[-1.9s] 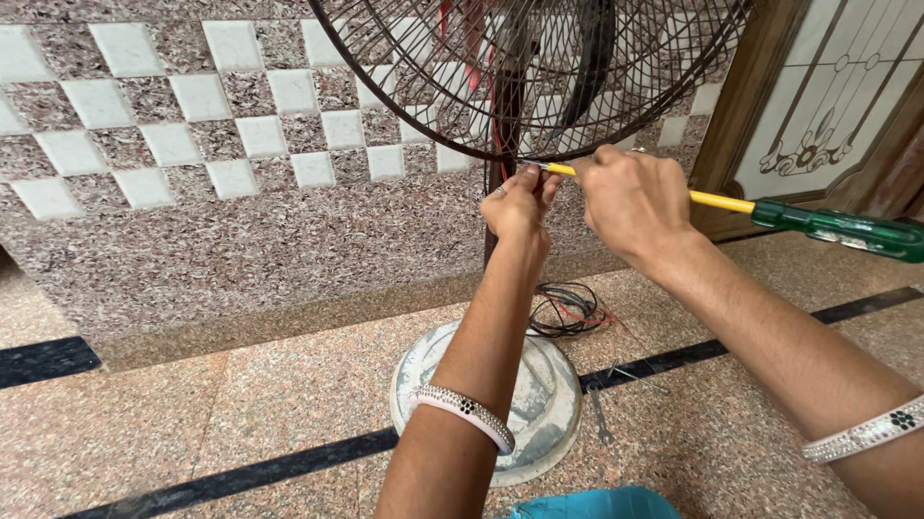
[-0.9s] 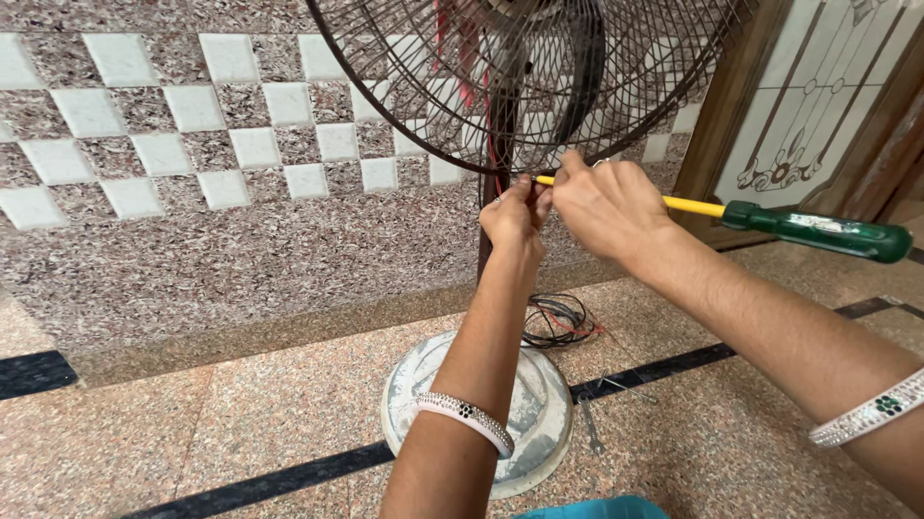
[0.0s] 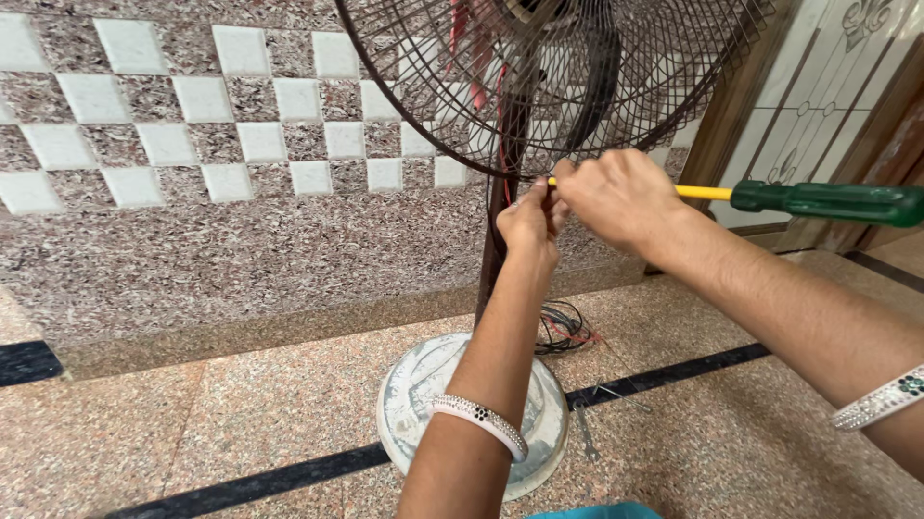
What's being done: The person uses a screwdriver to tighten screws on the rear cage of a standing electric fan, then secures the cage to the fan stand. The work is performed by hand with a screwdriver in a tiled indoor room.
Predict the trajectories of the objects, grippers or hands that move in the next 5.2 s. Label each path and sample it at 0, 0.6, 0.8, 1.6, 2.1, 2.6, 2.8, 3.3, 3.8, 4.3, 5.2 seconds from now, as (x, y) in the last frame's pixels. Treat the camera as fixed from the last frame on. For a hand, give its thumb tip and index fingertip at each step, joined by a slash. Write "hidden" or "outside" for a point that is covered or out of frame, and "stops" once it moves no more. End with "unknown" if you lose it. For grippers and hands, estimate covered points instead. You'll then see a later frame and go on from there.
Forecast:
screwdriver with green handle and yellow shaft: (720, 193) (724, 204) (724, 214) (727, 229) (723, 223) (719, 226) (716, 227) (707, 226) (707, 234) (702, 216) (705, 215)
right hand: (597, 192)/(601, 181) (593, 199)/(583, 184) (596, 207)/(589, 188) (602, 204)/(594, 195) (597, 198)/(588, 192) (596, 200)/(586, 187) (594, 203)/(587, 191) (593, 205)/(584, 189) (576, 198)/(583, 205) (573, 207)/(581, 201) (578, 211)/(583, 204)

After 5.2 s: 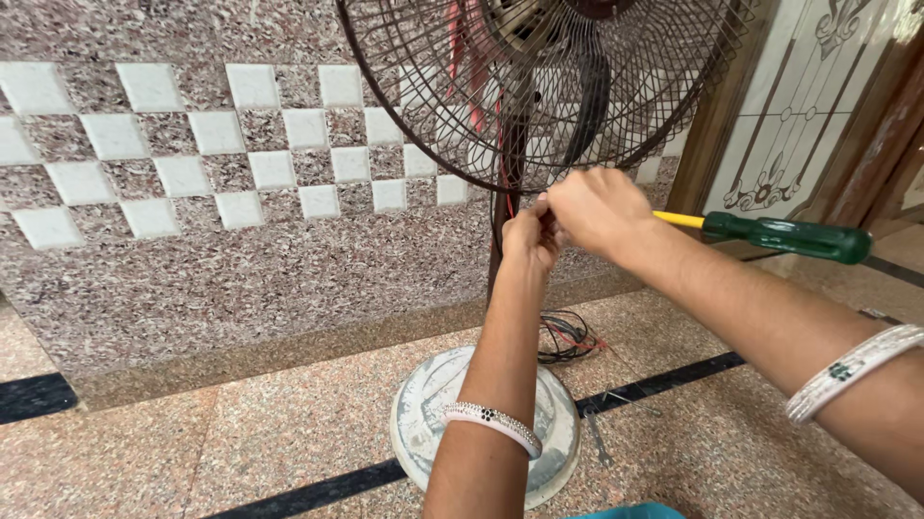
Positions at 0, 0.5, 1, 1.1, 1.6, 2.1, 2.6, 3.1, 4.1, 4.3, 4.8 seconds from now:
screwdriver with green handle and yellow shaft: (694, 222) (703, 238) (707, 245) (710, 248) (695, 246) (704, 257) (716, 252) (720, 241) (691, 258) (696, 258) (702, 265)
right hand: (574, 222)/(579, 215) (577, 222)/(577, 220) (570, 208)/(576, 217) (569, 207)/(575, 217) (584, 214)/(575, 211) (589, 232)/(588, 231) (596, 224)/(598, 227) (601, 221)/(604, 224) (564, 225)/(568, 236) (563, 210)/(569, 221) (584, 226)/(591, 214)

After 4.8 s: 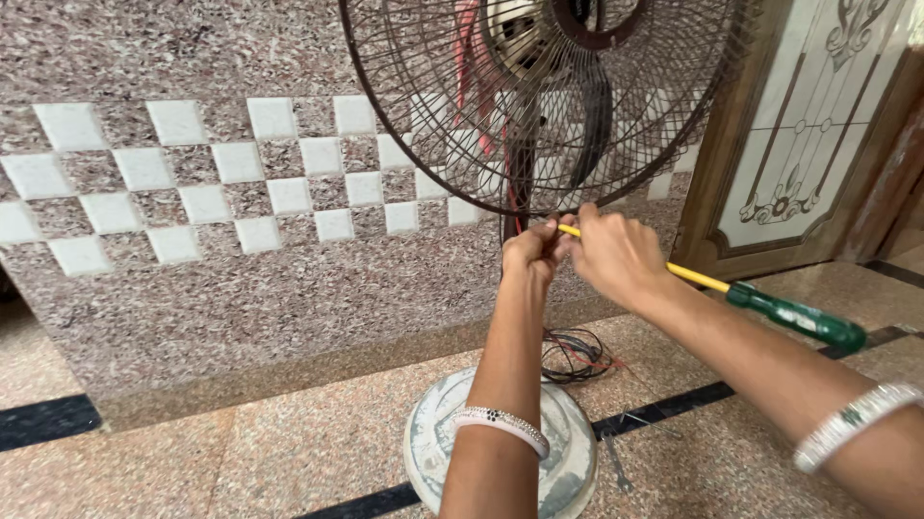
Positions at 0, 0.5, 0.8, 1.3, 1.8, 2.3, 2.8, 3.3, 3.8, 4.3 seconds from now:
screwdriver with green handle and yellow shaft: (707, 281) (693, 256) (695, 259) (702, 249) (697, 256) (692, 268) (685, 276) (680, 269) (672, 274) (687, 281)

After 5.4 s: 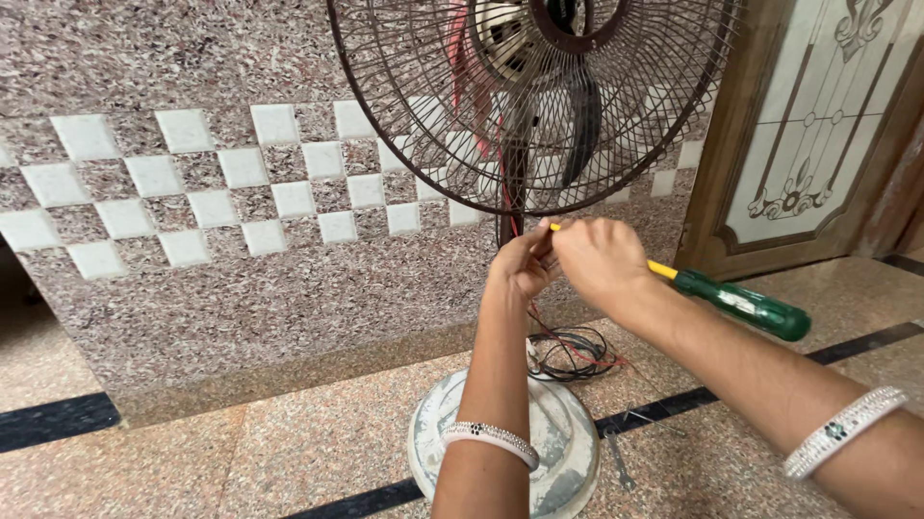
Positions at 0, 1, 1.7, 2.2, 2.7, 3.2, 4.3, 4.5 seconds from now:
screwdriver with green handle and yellow shaft: (668, 272) (668, 262) (652, 249) (668, 269) (661, 273) (671, 262) (668, 281) (674, 260)

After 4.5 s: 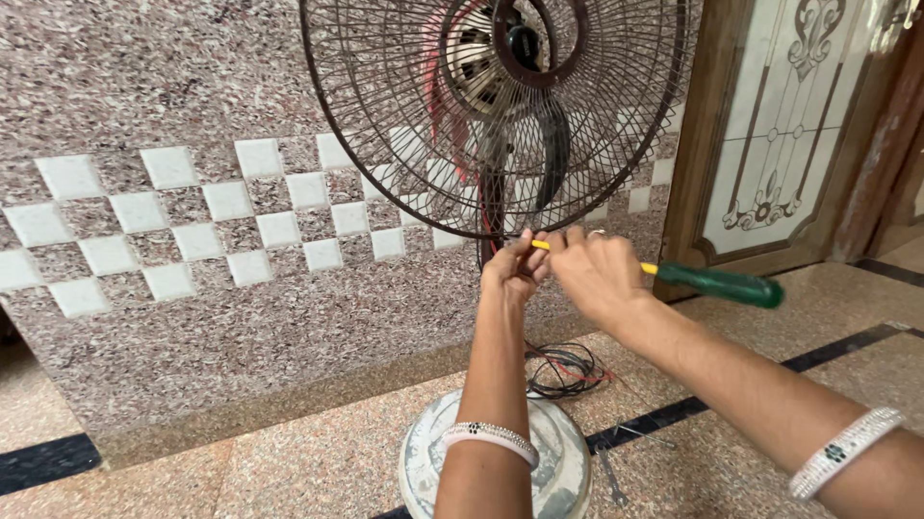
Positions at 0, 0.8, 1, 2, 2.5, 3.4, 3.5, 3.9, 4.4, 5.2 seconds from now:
screwdriver with green handle and yellow shaft: (651, 270) (656, 297) (654, 295) (628, 294) (632, 292) (634, 299) (637, 299) (635, 287) stops
left hand: (524, 237)/(532, 233) (525, 245)/(511, 252) (523, 244)/(510, 250) (520, 243)/(523, 240) stops
right hand: (572, 261)/(572, 245) (585, 272)/(585, 269) (587, 268)/(585, 259) (565, 278)/(563, 274) (562, 265)/(560, 249) (558, 267)/(559, 268) (557, 267)/(559, 270) (555, 267)/(557, 258) stops

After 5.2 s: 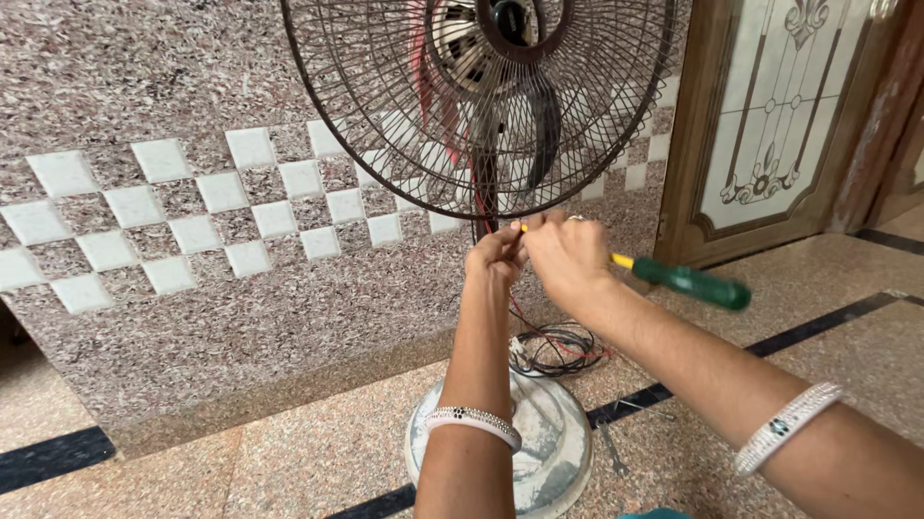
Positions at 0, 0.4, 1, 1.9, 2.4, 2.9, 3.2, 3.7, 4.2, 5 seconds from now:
screwdriver with green handle and yellow shaft: (625, 261) (633, 269) (629, 267) (660, 277) (692, 310) (685, 312) (698, 304) (765, 320) (744, 331) (675, 367)
left hand: (512, 225)/(518, 225) (513, 228)/(517, 227) (508, 224)/(514, 222) (523, 225)/(525, 231) (559, 246)/(555, 254) (563, 253)/(559, 261) (563, 257)/(562, 263) (627, 279)/(629, 281) (633, 305)/(622, 305) (605, 349)/(591, 349)
right hand: (554, 250)/(554, 232) (555, 244)/(559, 246) (559, 246)/(563, 242) (579, 252)/(571, 230) (621, 280)/(612, 269) (626, 289)/(615, 277) (634, 290)/(626, 277) (725, 315)/(699, 296) (702, 323)/(680, 310) (637, 353)/(632, 345)

